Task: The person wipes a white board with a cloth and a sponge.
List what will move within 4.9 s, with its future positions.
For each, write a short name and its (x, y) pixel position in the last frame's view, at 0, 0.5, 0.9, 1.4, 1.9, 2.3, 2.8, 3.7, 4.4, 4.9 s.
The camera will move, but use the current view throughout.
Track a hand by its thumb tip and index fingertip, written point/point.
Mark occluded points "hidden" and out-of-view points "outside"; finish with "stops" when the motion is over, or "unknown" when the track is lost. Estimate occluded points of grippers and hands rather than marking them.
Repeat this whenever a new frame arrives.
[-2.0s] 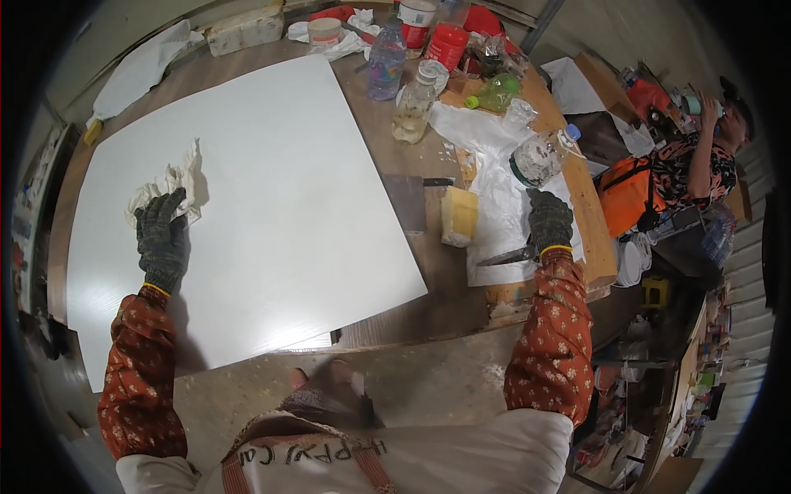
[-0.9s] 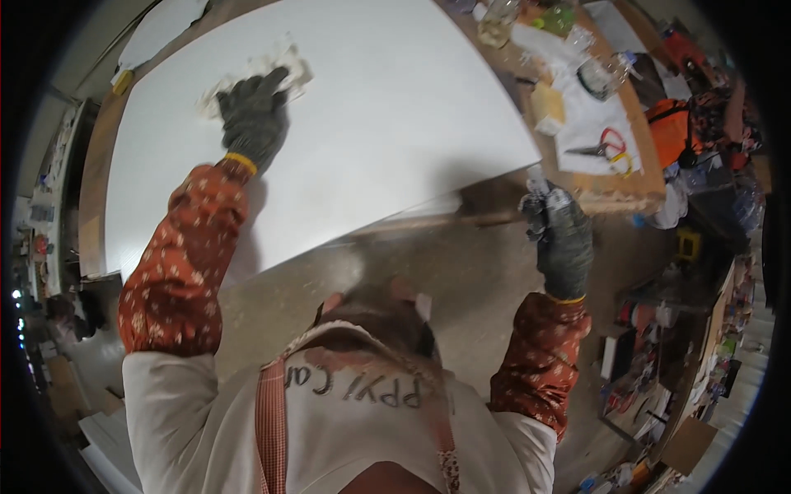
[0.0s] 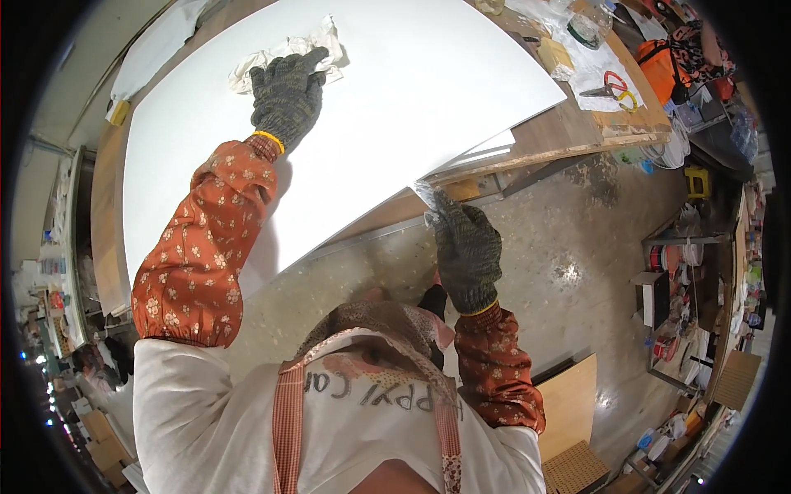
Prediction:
white wiping cloth: (290, 57) (291, 57) (290, 57) (290, 56) (290, 57) (292, 56) (293, 54) (295, 55) (293, 56) (256, 59)
small metal scraper blade: (425, 195) (419, 198) (421, 195) (412, 207) (394, 212) (388, 217) (424, 187) (416, 197) (382, 226) (585, 71)
left hand: (318, 75)/(321, 53) (319, 73)/(323, 53) (319, 72)/(322, 51) (318, 74)/(320, 54) (319, 74)/(324, 53) (319, 73)/(323, 53) (318, 73)/(321, 51) (319, 74)/(322, 53) (313, 78)/(315, 54) (271, 82)/(259, 65)
right hand: (437, 213)/(442, 190) (430, 221)/(433, 196) (426, 229)/(428, 202) (416, 225)/(424, 202) (397, 232)/(406, 209) (396, 236)/(402, 209) (429, 205)/(433, 191) (427, 216)/(426, 199) (406, 238)/(404, 216) (599, 70)/(602, 62)

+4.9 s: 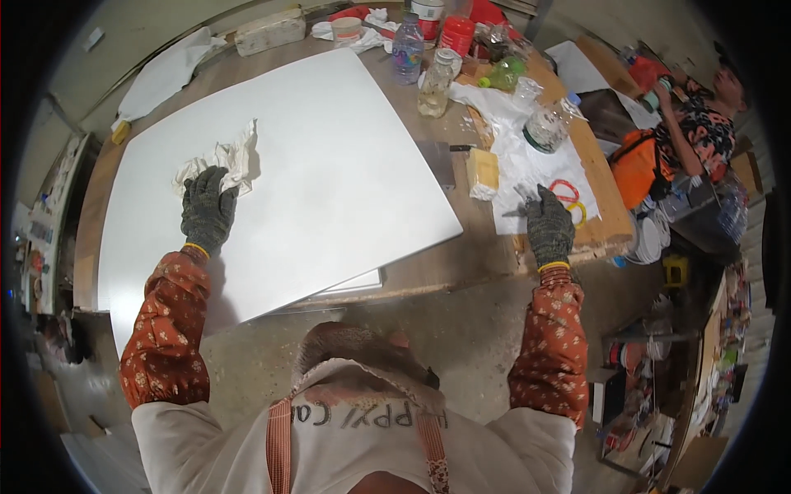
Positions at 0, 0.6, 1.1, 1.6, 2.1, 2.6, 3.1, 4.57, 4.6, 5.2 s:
white wiping cloth: (220, 164) (206, 178) (247, 177) (230, 179) (220, 185) (209, 251) (299, 238) (126, 376) (123, 376) (190, 381)
yellow sponge: (482, 173) (478, 158) (313, 292) (326, 283) (325, 272) (381, 245) (541, 197) (316, 239) (297, 248) (264, 271)
large white board: (278, 185) (278, 185) (278, 185) (278, 185) (278, 185) (278, 185) (278, 185) (278, 185) (278, 185) (225, 221)
left hand: (230, 189)/(222, 170) (225, 189)/(214, 170) (259, 207)/(268, 184) (243, 206)/(249, 183) (223, 206)/(212, 182) (219, 280)/(212, 251) (317, 278)/(316, 243) (127, 369)/(128, 366) (120, 375)/(121, 370) (184, 356)/(175, 343)
right hand: (538, 196)/(548, 184) (470, 163)/(485, 135) (295, 304)/(315, 265) (304, 290)/(310, 266) (326, 274)/(329, 250) (371, 246)/(382, 214) (519, 200)/(556, 186) (303, 260)/(330, 213) (281, 271)/(306, 223) (243, 282)/(274, 251)

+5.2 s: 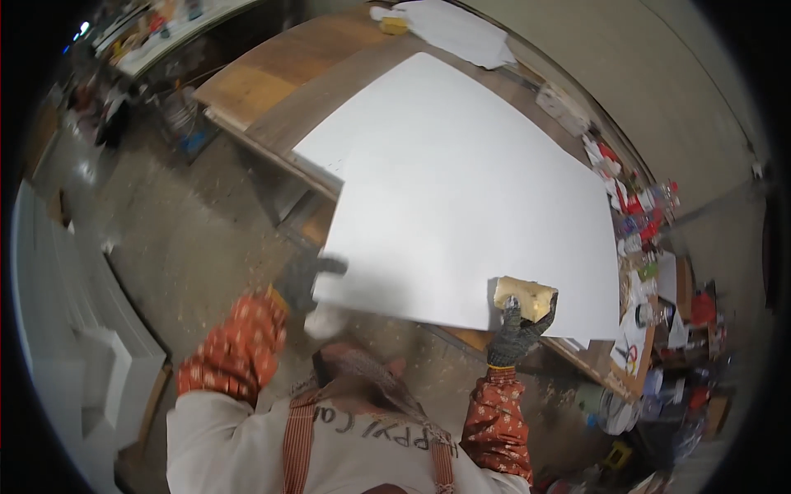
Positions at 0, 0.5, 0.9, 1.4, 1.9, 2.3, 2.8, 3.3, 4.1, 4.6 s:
white wiping cloth: (324, 321) (270, 382) (363, 409) (468, 424) (448, 400) (363, 356) (306, 319) (234, 308) (261, 284) (305, 371)
yellow sponge: (525, 298) (456, 318) (473, 337) (546, 403) (539, 408) (544, 407) (477, 403) (361, 359) (473, 392) (498, 383)
large white board: (463, 210) (406, 219) (419, 213) (446, 217) (458, 222) (465, 253) (456, 242) (451, 239) (451, 239) (451, 252)
left hand: (336, 291)/(341, 272) (240, 341)/(242, 330) (330, 393)/(328, 378) (462, 412)/(464, 398) (451, 387)/(459, 360) (344, 357)/(350, 315) (272, 321)/(291, 271) (205, 273)/(222, 277) (246, 270)/(248, 251) (314, 336)/(317, 318)
right hand: (515, 296)/(553, 295) (443, 325)/(463, 300) (462, 348)/(488, 306) (541, 413)/(563, 387) (527, 413)/(554, 402) (530, 405)/(550, 402) (476, 402)/(496, 390) (348, 358)/(351, 344) (453, 388)/(475, 376) (484, 383)/(527, 369)

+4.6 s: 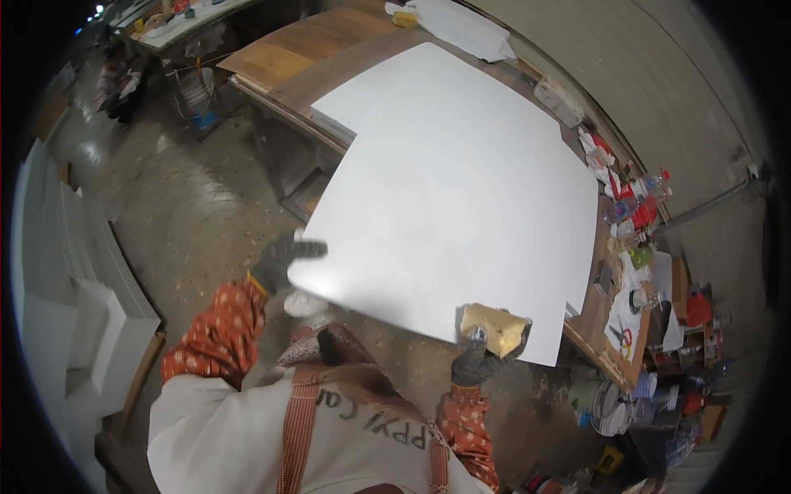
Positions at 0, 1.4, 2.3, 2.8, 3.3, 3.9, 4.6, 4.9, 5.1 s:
white wiping cloth: (305, 300) (326, 194) (333, 208) (360, 178) (472, 189) (460, 201) (469, 205) (465, 198) (363, 161)
yellow sponge: (494, 330) (551, 322) (547, 317) (561, 324) (554, 294) (564, 150) (547, 297) (566, 243) (530, 320)
large white board: (451, 204) (465, 161) (463, 163) (477, 168) stops
left hand: (319, 265)/(324, 248) (327, 176)/(337, 149) (333, 163)/(340, 160) (342, 132)/(357, 128) (465, 256)/(489, 218) (456, 253)/(477, 236) (461, 241)/(484, 231) (456, 231)/(483, 220) (366, 190)/(392, 165)
right hand: (481, 325)/(523, 319) (538, 310)/(560, 320) (534, 302)/(560, 319) (554, 322)/(577, 326) (542, 302)/(570, 282) (557, 160)/(572, 144) (544, 301)/(547, 280) (559, 252)/(579, 230) (529, 323)/(528, 300)

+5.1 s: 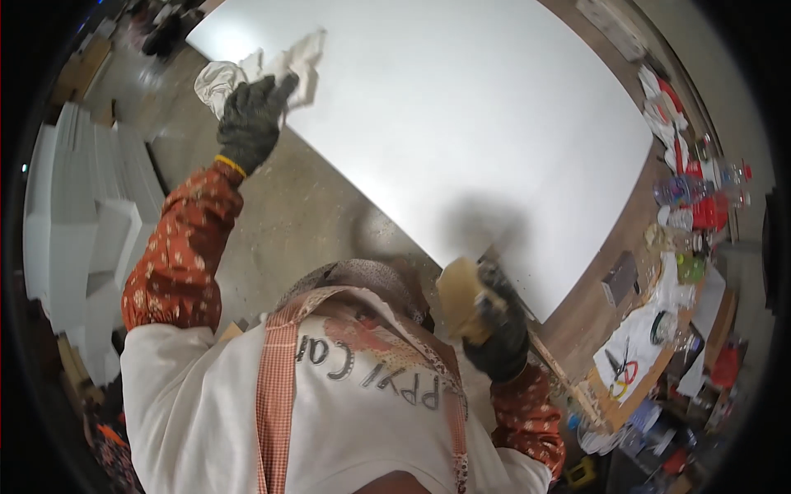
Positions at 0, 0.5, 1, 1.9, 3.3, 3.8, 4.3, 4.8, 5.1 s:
white wiping cloth: (257, 79) (237, 237) (234, 263) (239, 269) (199, 29) outside outside (194, 51) (245, 15)
yellow sponge: (466, 300) (338, 217) (296, 132) (235, 77) outside (290, 106) (241, 195) (280, 308) (300, 373)
left hand: (269, 107)/(293, 77) (231, 233)/(221, 224) (223, 264)/(216, 263) (232, 266)/(227, 264) (188, 50)/(197, 40) outside outside (216, 30)/(221, 15) (241, 43)/(245, 23)
right hand: (463, 304)/(474, 270) (383, 213)/(329, 183) (345, 150)/(312, 121) (287, 80)/(255, 67) outside (270, 103)/(310, 106) (223, 184)/(255, 215) (269, 302)/(312, 346) (291, 368)/(327, 404)

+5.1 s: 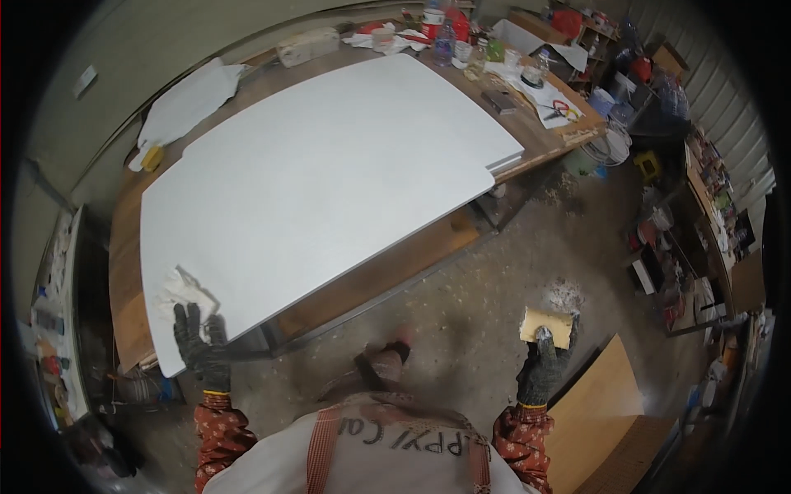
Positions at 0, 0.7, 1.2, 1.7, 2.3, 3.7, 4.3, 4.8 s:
white wiping cloth: (188, 300) (536, 193) (314, 240) (493, 140) (527, 90) (531, 63) (526, 75) (519, 95)
yellow sponge: (546, 327) (613, 211) (536, 103) (526, 85) (526, 85) (526, 85) (526, 85) hidden
left hand: (213, 320)/(195, 305) (538, 213)/(542, 198) (335, 250)/(309, 243) (502, 165)/(489, 146) (479, 112)/(475, 121) (510, 102)/(509, 92) (514, 91)/(497, 82) (514, 86)/(494, 85)
right hand: (543, 332)/(571, 312) (609, 225)/(614, 210) (536, 110)/(536, 89) (520, 97)/(497, 93) (545, 113)/(542, 96) (553, 26)/(539, 10) (538, 56)/(524, 45) (546, 92)/(519, 67)

